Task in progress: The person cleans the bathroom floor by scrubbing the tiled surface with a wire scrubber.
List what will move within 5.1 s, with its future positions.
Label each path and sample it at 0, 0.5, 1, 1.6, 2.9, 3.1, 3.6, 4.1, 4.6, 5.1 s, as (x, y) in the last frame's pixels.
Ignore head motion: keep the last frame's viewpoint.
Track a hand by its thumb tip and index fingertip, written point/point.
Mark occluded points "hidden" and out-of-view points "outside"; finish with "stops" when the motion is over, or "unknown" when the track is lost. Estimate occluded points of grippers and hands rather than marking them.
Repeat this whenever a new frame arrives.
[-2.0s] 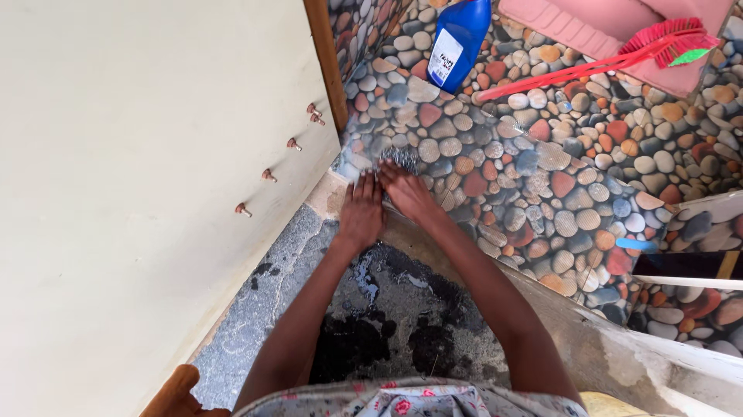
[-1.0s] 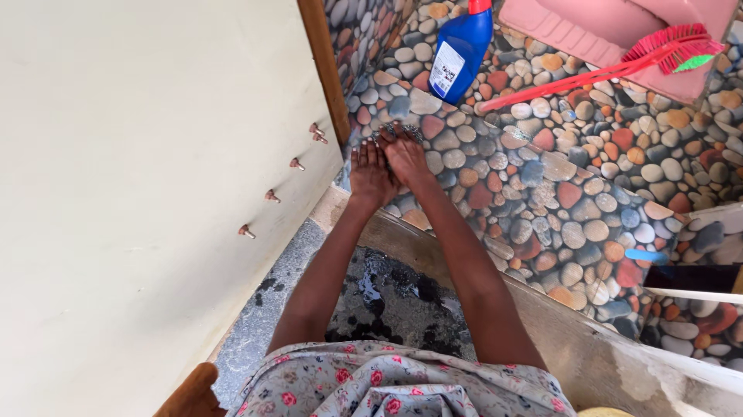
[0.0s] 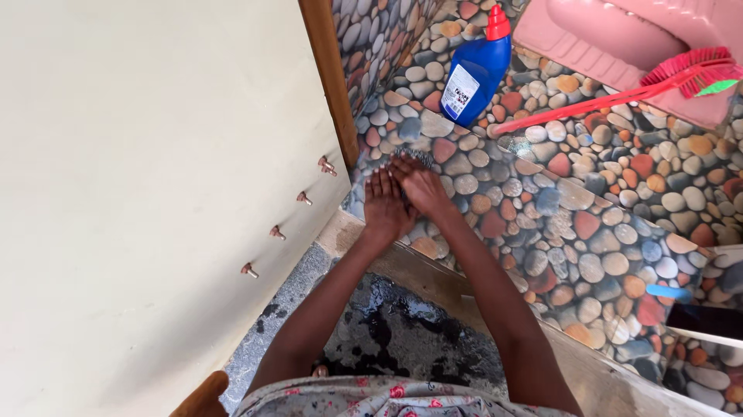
steel wire scrubber: (409, 162) (388, 93) (496, 138) (466, 135) (494, 178) (480, 190) (498, 203) (507, 191) (513, 174) (496, 198)
left hand: (411, 204)/(388, 171) (400, 131)/(377, 101) (491, 178)/(486, 139) (453, 169)/(448, 136) (476, 224)/(471, 184) (469, 236)/(460, 198) (482, 252)/(473, 210) (489, 238)/(483, 199) (500, 221)/(497, 185) (489, 227)/(489, 196)
right hand: (402, 179)/(391, 164) (385, 106)/(378, 98) (495, 150)/(493, 144) (452, 143)/(453, 134) (483, 198)/(481, 176) (471, 209)/(465, 187) (488, 219)/(481, 196) (494, 214)/(492, 191) (503, 191)/(500, 175) (506, 208)/(505, 185)

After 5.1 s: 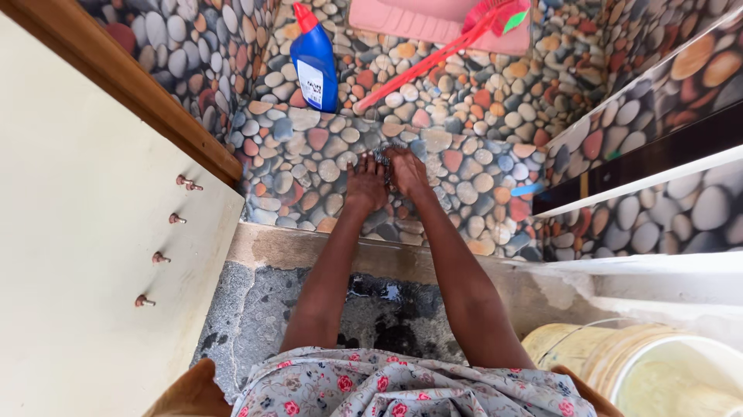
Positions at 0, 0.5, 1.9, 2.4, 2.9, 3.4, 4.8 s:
steel wire scrubber: (385, 160) (394, 159) (442, 131) (423, 124) (390, 116) (446, 136) (442, 130)
left hand: (389, 188)/(379, 160) (392, 198)/(383, 167) (437, 161)/(436, 138) (422, 155)/(423, 132) (389, 147)/(387, 122) (435, 165)/(439, 142) (428, 166)/(428, 147)
right hand: (396, 166)/(388, 146) (401, 191)/(392, 156) (444, 151)/(440, 132) (427, 145)/(425, 125) (391, 137)/(389, 121) (446, 152)/(444, 134) (439, 151)/(432, 135)

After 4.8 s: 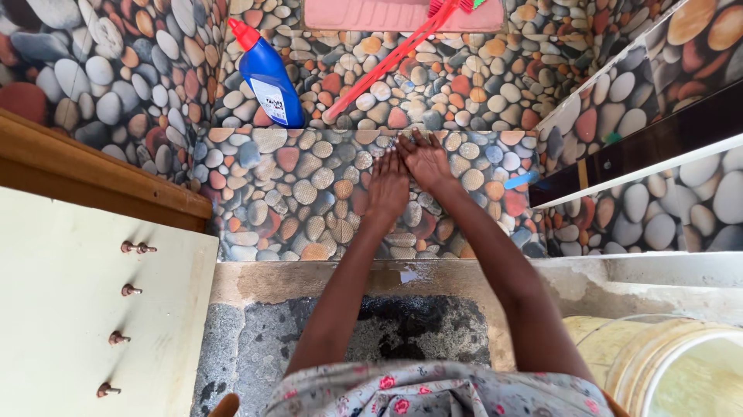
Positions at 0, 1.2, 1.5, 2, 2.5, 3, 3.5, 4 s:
steel wire scrubber: (410, 140) (409, 159) (408, 160) (407, 169) (429, 157) (424, 137) (477, 150) (502, 151)
left hand: (401, 182)/(397, 161) (398, 195)/(398, 169) (397, 195)/(397, 171) (401, 206)/(400, 178) (421, 200)/(415, 170) (423, 170)/(419, 143) (458, 188)/(464, 167) (472, 176)/(487, 158)
right hand: (411, 163)/(400, 146) (415, 175)/(400, 157) (412, 177)/(399, 159) (416, 187)/(403, 168) (428, 175)/(418, 156) (424, 154)/(420, 135) (476, 168)/(480, 145) (497, 165)/(510, 149)

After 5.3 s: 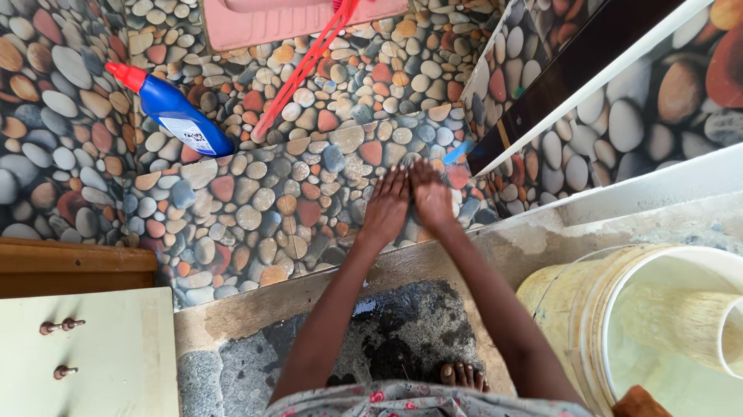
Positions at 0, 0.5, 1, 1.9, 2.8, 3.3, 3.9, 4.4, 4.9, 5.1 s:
steel wire scrubber: (413, 167) (462, 187) (487, 197) (489, 206) (485, 206) (482, 219) (386, 244) (415, 238) (381, 243) (399, 235)
left hand: (397, 197)/(404, 174) (444, 215)/(458, 192) (460, 225)/(473, 204) (465, 230)/(477, 215) (455, 225)/(471, 214) (460, 224)/(473, 215) (375, 259)/(386, 250) (402, 257)/(410, 249) (372, 262)/(376, 250) (391, 263)/(393, 246)
right hand: (426, 187)/(415, 162) (470, 202)/(467, 185) (483, 214)/(483, 197) (491, 222)/(491, 214) (485, 218)/(484, 213) (495, 223)/(484, 215) (405, 257)/(389, 244) (421, 248)/(413, 237) (394, 254)/(383, 244) (403, 251)/(397, 238)

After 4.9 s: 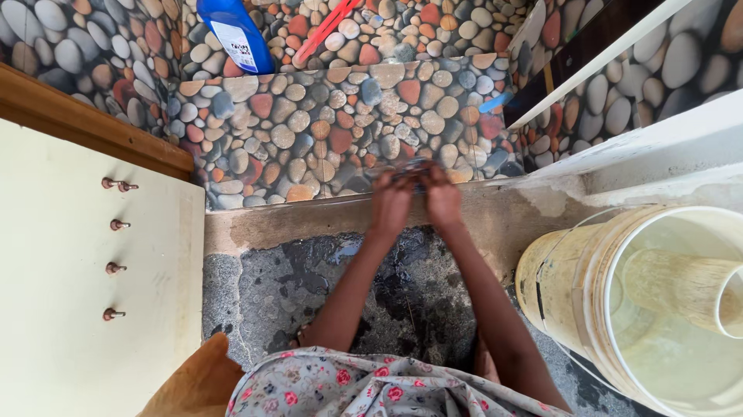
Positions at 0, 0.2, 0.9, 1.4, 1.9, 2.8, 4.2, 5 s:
steel wire scrubber: (416, 173) (435, 166) (346, 179) (337, 175) (336, 167) (314, 196) (303, 199) (280, 199)
left hand: (404, 190)/(409, 179) (423, 194)/(427, 177) (350, 206)/(344, 184) (344, 196)/(343, 188) (339, 187)/(339, 179) (300, 205)/(312, 194) (293, 209)/(300, 200) (264, 210)/(272, 202)
right hand: (427, 185)/(418, 173) (436, 182)/(432, 169) (360, 187)/(348, 180) (359, 176)/(349, 174) (350, 163)/(344, 163) (327, 188)/(325, 185) (315, 198)/(313, 198) (293, 200)/(287, 202)

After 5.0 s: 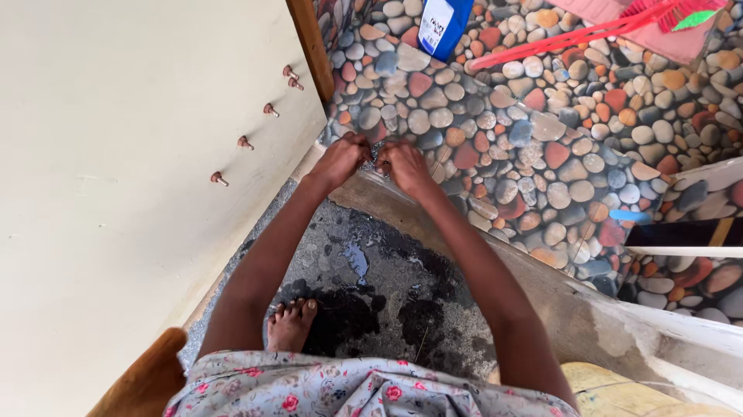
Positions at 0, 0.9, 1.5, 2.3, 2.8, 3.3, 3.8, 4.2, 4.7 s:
steel wire scrubber: (374, 158) (372, 150) (380, 153) (390, 133) (389, 111) (396, 69) (388, 72) (392, 7) (431, 27)
left hand: (355, 156)/(366, 155) (362, 153)/(370, 150) (364, 154)/(372, 153) (370, 136)/(379, 132) (372, 115)/(379, 112) (376, 85)/(385, 74) (374, 81)/(381, 72) (381, 11)/(388, 7) (413, 40)/(425, 37)
right hand: (383, 165)/(377, 163) (380, 169)/(381, 166) (391, 161)/(387, 161) (400, 143)/(393, 142) (403, 121)/(394, 110) (403, 83)/(394, 71) (402, 83)/(390, 72) (401, 14)/(392, 9) (439, 44)/(431, 38)

